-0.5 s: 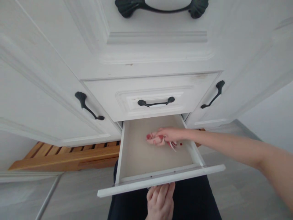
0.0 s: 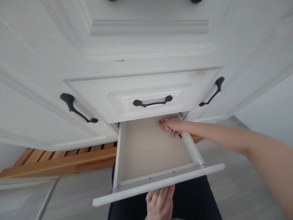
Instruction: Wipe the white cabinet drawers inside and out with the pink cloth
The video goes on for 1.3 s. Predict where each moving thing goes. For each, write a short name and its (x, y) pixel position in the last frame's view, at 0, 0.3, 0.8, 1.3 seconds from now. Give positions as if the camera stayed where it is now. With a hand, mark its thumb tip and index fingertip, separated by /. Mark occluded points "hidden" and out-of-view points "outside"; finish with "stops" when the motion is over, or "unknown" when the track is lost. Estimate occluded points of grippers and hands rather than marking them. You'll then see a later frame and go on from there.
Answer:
pink cloth with red pattern: (168, 127) (174, 160) (121, 179) (151, 166)
right hand: (160, 125)/(164, 128) (180, 161)/(179, 161) (135, 176)/(121, 180) (159, 172)/(152, 173)

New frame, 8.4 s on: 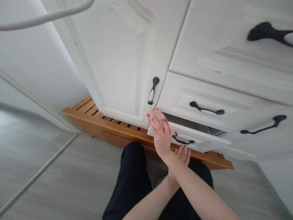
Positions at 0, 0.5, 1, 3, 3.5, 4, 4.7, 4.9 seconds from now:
pink cloth with red pattern: (158, 120) (155, 126) (162, 134) (188, 157) (202, 131) (154, 125) (186, 140) (199, 144)
right hand: (155, 131)/(149, 122) (149, 130)/(145, 126) (160, 138)/(156, 135) (195, 152)/(196, 145) (192, 134)/(199, 128) (153, 129)/(151, 125) (185, 143)/(181, 141) (201, 148)/(197, 145)

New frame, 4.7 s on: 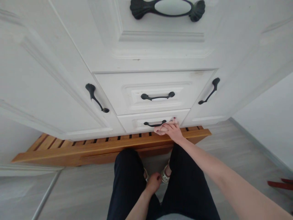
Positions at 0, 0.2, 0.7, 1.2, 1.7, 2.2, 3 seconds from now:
pink cloth with red pattern: (165, 128) (176, 127) (151, 127) (179, 125) (177, 122) (165, 140) (171, 160)
left hand: (163, 177)/(161, 178) (164, 177)/(162, 178) (163, 179)/(161, 179) (162, 177)/(161, 177) (162, 179)/(160, 179) (157, 177)/(160, 174) (163, 162)/(158, 151)
right hand: (164, 132)/(161, 131) (179, 130)/(175, 129) (149, 133)/(147, 131) (178, 126)/(175, 127) (176, 124)/(173, 122) (170, 143)/(166, 144) (176, 149)/(169, 146)

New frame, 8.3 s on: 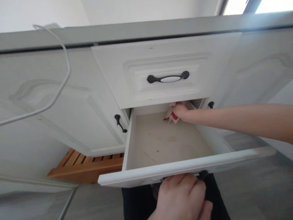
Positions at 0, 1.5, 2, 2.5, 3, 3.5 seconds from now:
pink cloth with red pattern: hidden (137, 129) (127, 162) (127, 166) (146, 130) (139, 111)
white drawer with black handle: (174, 148) hidden (173, 144) (173, 147) (173, 149) (167, 151)

